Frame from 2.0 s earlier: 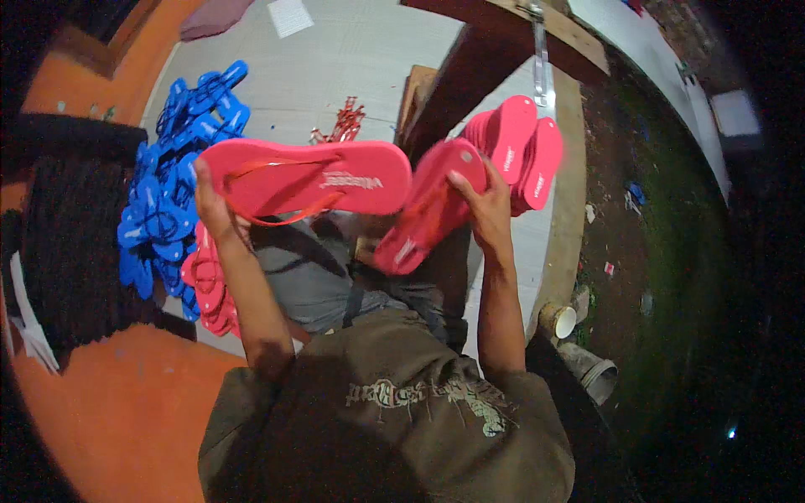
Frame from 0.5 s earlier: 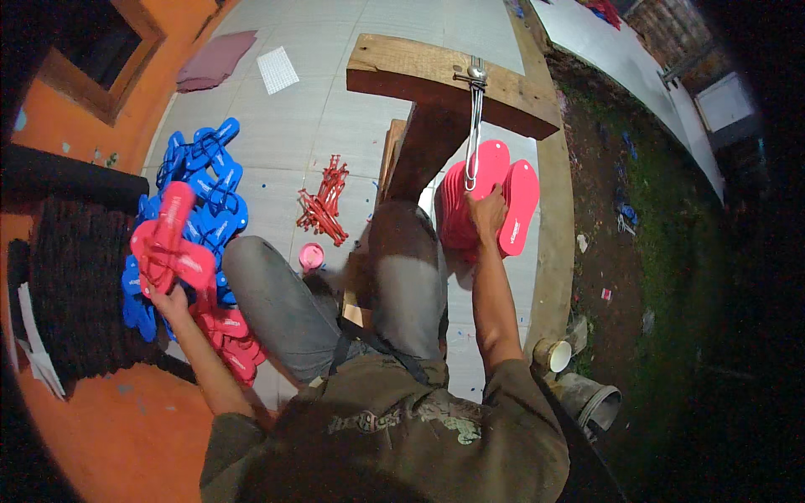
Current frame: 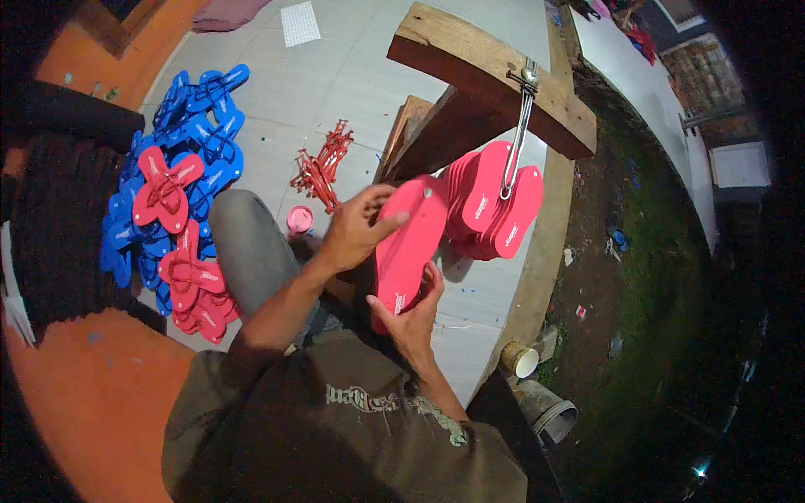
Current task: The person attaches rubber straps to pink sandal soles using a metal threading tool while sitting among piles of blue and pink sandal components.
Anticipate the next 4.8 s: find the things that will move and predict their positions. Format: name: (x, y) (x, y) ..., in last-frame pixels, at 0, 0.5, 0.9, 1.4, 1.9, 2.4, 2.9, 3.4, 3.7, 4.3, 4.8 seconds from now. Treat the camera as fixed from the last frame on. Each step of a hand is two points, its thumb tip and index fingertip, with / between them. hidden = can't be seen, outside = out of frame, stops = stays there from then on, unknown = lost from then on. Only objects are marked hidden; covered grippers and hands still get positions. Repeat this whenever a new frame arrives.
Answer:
pink sandal sole: (409, 249) (484, 222) (500, 203) (482, 73) stops
pink sandal sole: (518, 211) (518, 211) (518, 211) (518, 211) (427, 274) (473, 248) (520, 154) (505, 135) stops
red rubber sandal strap: hidden hidden hidden hidden hidden hidden hidden hidden hidden (341, 248) (356, 311)
left hand: (397, 220)/(385, 193) (452, 251)/(475, 230) (466, 239)/(484, 212) (388, 145)/(341, 120) (440, 247)/(428, 235) (447, 251)/(466, 226) (497, 160)/(488, 106) (317, 184)/(312, 187) (329, 194)/(326, 202) (353, 286)/(343, 284) (349, 302)/(353, 284)
right hand: (383, 297)/(436, 263) (482, 262)/(499, 234) (513, 243)/(523, 221) (533, 198)/(566, 210) (424, 293)/(469, 271) (492, 264)/(505, 241) (535, 170)/(591, 165) (407, 251)/(410, 251) (423, 249)/(425, 251) (327, 220)/(323, 211) (350, 273)/(340, 264)

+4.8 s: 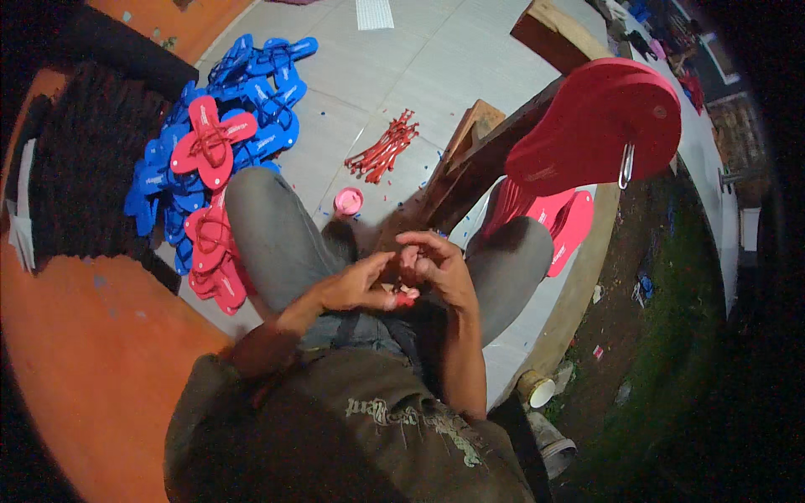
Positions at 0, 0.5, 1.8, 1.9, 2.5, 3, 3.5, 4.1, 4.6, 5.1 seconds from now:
red rubber sandal strap: (405, 297) (399, 291) (480, 331) (463, 322) (451, 182) (438, 215) (438, 210) (452, 214) (610, 234) (612, 240)
red rubber sandal strap: hidden hidden (379, 220) (396, 249) hidden hidden hidden hidden hidden hidden
left hand: (397, 286)/(404, 268) (388, 296)/(396, 278) (411, 183)/(411, 196) (424, 191)/(427, 193) (443, 213)/(443, 200) (433, 189)/(431, 208) (429, 188)/(435, 209) (436, 232)/(417, 241) (432, 213)/(436, 190) (440, 222)/(439, 206)
right hand: (411, 252)/(399, 241) (396, 287)/(399, 277) (518, 302)/(499, 307) (508, 244)/(490, 251) (455, 173)/(460, 161) (456, 200)/(447, 202) (460, 200)/(448, 200) (469, 207)/(467, 194) (620, 224)/(600, 214) (628, 218)/(606, 214)

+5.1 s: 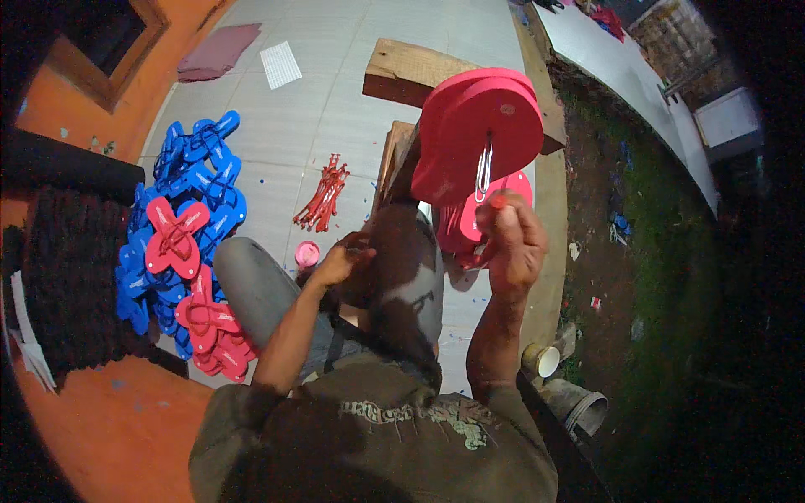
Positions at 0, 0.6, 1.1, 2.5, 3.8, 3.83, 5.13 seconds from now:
pink sandal sole: (478, 141) (478, 141) (478, 141) (447, 240) (459, 221) (458, 219) (451, 102)
red rubber sandal strap: (488, 233) (481, 207) hidden (394, 323) hidden hidden (390, 214)
left hand: (372, 252)/(370, 237) (375, 250)/(370, 235) (376, 256)/(370, 243) (431, 254)/(411, 212) (446, 226)/(466, 194) (446, 223)/(465, 190) (395, 211)/(389, 199)
right hand: (497, 207)/(476, 211) (483, 196)/(478, 210) (488, 183)/(494, 175) (461, 249)/(471, 214) (490, 229)/(495, 198) (489, 225)/(493, 196) (394, 231)/(393, 220)

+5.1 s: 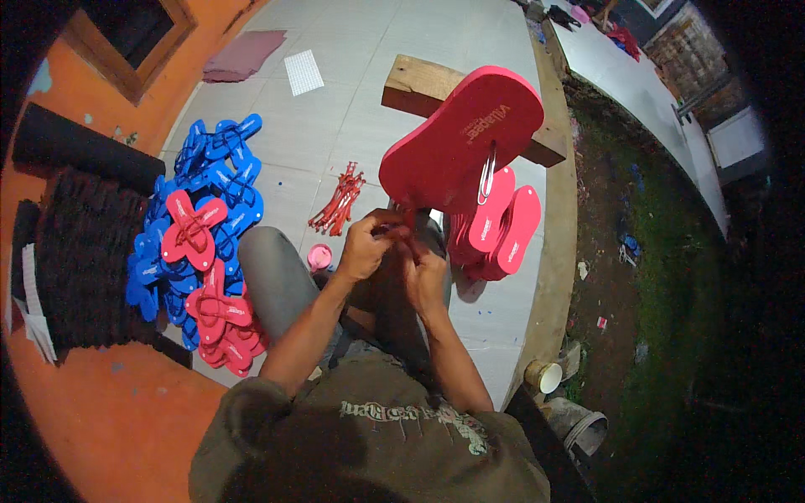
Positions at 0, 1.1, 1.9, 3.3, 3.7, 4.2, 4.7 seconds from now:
pink sandal sole: (459, 142) (459, 142) (466, 140) (477, 140) stops
red rubber sandal strap: (400, 234) (371, 194) (433, 208) (464, 191) stops
left hand: (404, 231)/(400, 220) (326, 191)/(351, 192) (413, 119)/(415, 106) (507, 122)/(481, 100) (490, 116)/(478, 100) (486, 123)/(477, 101) (479, 127)/(470, 100)
right hand: (402, 249)/(403, 239) (508, 264)/(512, 253) (519, 227)/(510, 212) (492, 196)/(472, 200) (494, 171)/(472, 192) (500, 184)/(473, 191) (493, 190)/(475, 205)

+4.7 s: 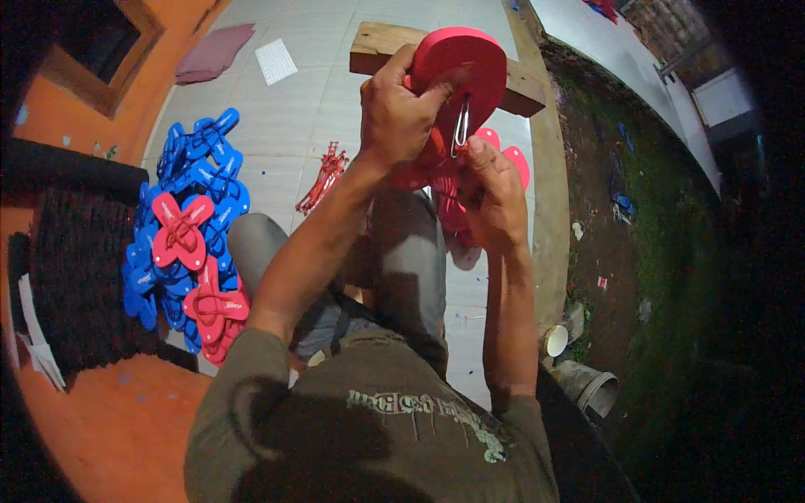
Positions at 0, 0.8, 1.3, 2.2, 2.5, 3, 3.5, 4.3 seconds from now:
pink sandal sole: (453, 101) (454, 106) (445, 227) (500, 192) (479, 120) (482, 121) (482, 124) (486, 139)
red rubber sandal strap: (443, 148) (423, 227) (410, 276) (452, 205) (420, 163) (449, 164) (466, 177) (466, 185)
left hand: (456, 80)/(444, 56) (460, 89)/(460, 61) (430, 237)/(426, 202) (441, 163)/(447, 140) (415, 141)/(407, 141) (452, 171)/(448, 162) (450, 170)/(436, 181) (452, 108)/(445, 102)
right hand: (477, 140)/(461, 159) (503, 84)/(485, 84) (462, 242)/(464, 215) (482, 182)/(510, 160) (473, 119)/(502, 97) (481, 111)/(500, 91) (473, 124)/(486, 92) (486, 133)/(491, 111)

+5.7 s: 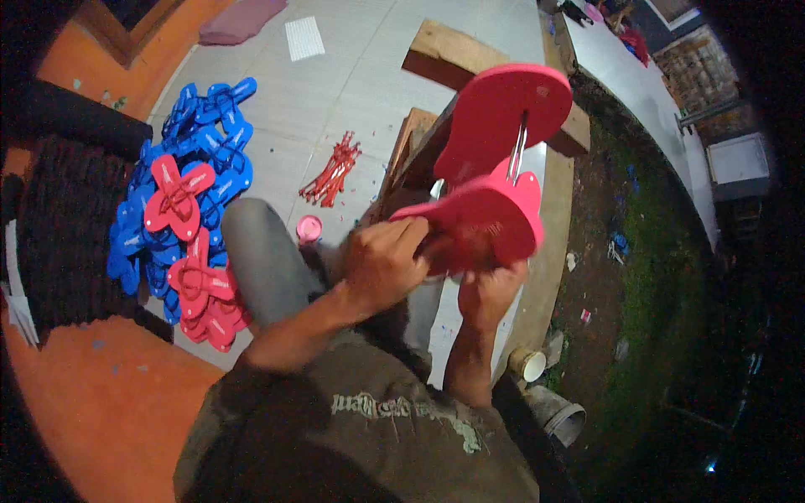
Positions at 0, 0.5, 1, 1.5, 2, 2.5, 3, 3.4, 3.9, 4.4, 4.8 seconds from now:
pink sandal sole: (472, 229) (449, 255) (384, 247) (290, 189) (359, 259) stops
red rubber sandal strap: (453, 255) (431, 276) (374, 265) (294, 201) (362, 260) hidden hidden hidden hidden hidden hidden
red rubber sandal strap: hidden hidden hidden hidden (379, 168) (379, 168) (370, 169) (352, 171) (358, 176) (355, 178) (352, 179)
left hand: (435, 238)/(426, 225) (419, 303)/(405, 292) (348, 249)/(341, 232) (262, 178)/(257, 159) (345, 242)/(348, 232) (359, 191)/(356, 186) (363, 185)/(361, 187) (354, 185)/(355, 190) (352, 189)/(353, 197) (347, 196)/(346, 197) (349, 193)/(347, 184)
right hand: (473, 237)/(485, 219) (478, 245)/(486, 226) (415, 262)/(445, 233) (365, 235)/(376, 230) (374, 254)/(379, 246) (380, 279)/(382, 271) (509, 351)/(505, 333) (529, 384)/(531, 363) (544, 393)/(551, 369) (559, 393)/(571, 366) (567, 369)/(579, 337)

